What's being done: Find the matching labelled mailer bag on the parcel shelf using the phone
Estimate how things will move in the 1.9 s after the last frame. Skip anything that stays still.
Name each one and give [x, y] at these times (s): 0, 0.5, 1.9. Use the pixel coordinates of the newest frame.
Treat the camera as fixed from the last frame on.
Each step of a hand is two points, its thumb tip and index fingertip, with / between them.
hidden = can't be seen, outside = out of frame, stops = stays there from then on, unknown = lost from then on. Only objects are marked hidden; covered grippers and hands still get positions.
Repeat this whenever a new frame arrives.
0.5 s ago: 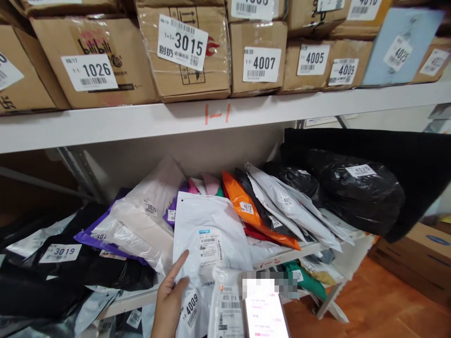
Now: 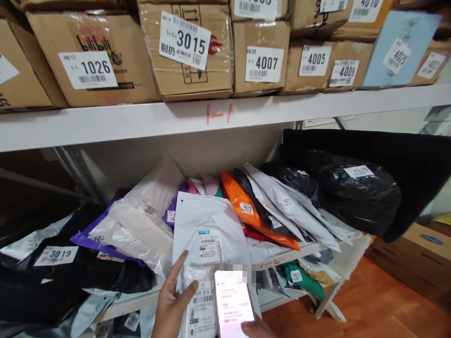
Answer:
smartphone with lit screen: hidden [274, 327] outside
small grey plastic mailer with barcode label: [201, 306] [207, 318] outside
left hand: [196, 277]/[185, 253] [191, 279]/[184, 256] outside

